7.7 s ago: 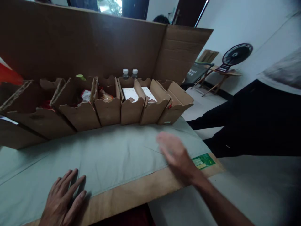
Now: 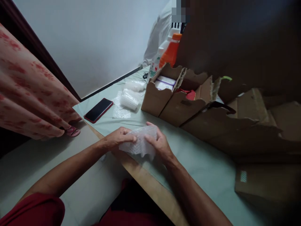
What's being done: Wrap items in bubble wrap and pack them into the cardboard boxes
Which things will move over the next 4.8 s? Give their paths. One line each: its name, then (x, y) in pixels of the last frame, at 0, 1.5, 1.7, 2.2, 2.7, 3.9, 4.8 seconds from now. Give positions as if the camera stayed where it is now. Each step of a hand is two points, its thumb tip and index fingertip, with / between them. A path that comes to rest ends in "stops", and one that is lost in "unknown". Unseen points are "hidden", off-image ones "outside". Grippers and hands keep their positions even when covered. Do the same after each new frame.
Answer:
cardboard box with red snack packets: (270, 187) outside outside outside stops
bubble wrap strip: (140, 141) outside outside (215, 209) (222, 218) (223, 218) (214, 208)
left hand: (137, 139)/(135, 142) outside/(289, 198) outside/(296, 198) (192, 193)/(197, 192) (180, 172)/(185, 164) outside/(212, 222) (187, 194)/(193, 186)
right hand: (145, 135)/(146, 124) outside outside (208, 220)/(204, 199) outside outside outside/(221, 211)

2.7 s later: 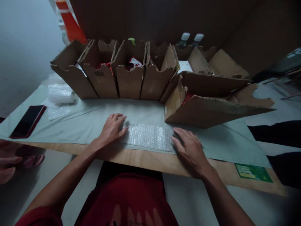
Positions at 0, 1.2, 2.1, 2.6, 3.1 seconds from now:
bubble wrap strip: (148, 137) (139, 135) (139, 134) (139, 137) (139, 137)
left hand: (125, 127)/(127, 120) (133, 153)/(140, 142) (132, 138)/(135, 131) (132, 135)/(133, 128) (139, 142)/(139, 138)
right hand: (173, 137)/(172, 131) (153, 159)/(150, 144) (151, 137)/(146, 133) (144, 136)/(142, 132) (146, 137)/(142, 138)

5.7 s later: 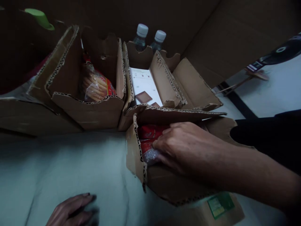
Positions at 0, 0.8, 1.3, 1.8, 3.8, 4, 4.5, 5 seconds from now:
cardboard box with red snack packets: (176, 166) (176, 166) outside hidden hidden outside stops
cardboard box with white carton: (193, 87) (193, 87) (193, 87) (193, 87) (193, 87) (193, 87) (202, 156) outside
right hand: (158, 152)/(169, 161) (222, 172)/(222, 149) outside/(157, 215) outside/(157, 216) unknown

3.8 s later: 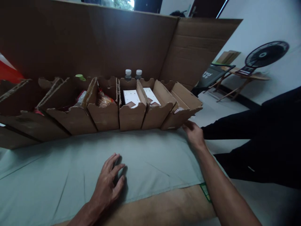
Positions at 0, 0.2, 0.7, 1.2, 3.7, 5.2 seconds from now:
cardboard box with white carton: (156, 104) (156, 104) (161, 127) (202, 181) (114, 129) (114, 129)
bubble wrap strip: hidden hidden hidden hidden (2, 218) (87, 185)
left hand: (120, 174)/(125, 165) (119, 174)/(124, 166) (114, 170)/(120, 161) (150, 166)/(146, 135) (45, 216)/(48, 212) (27, 203)/(25, 176)

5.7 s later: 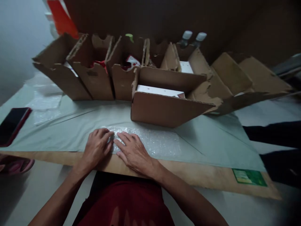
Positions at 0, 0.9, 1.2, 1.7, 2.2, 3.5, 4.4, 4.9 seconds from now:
bubble wrap strip: (143, 142) (144, 141) (96, 154) (106, 141) (112, 132) (115, 134) (115, 136) (126, 157)
left hand: (111, 140)/(115, 134) (105, 143)/(107, 138) (88, 164)/(83, 146) (86, 172)/(97, 155) (96, 147)/(98, 150) (103, 145)/(106, 139) (101, 147)/(101, 137) (119, 159)/(124, 152)
right hand: (118, 152)/(113, 142) (180, 146)/(177, 142) (114, 119)/(104, 113) (115, 171)/(101, 156) (123, 144)/(126, 126) (119, 150)/(116, 141) (117, 137)/(114, 131) (124, 166)/(120, 144)

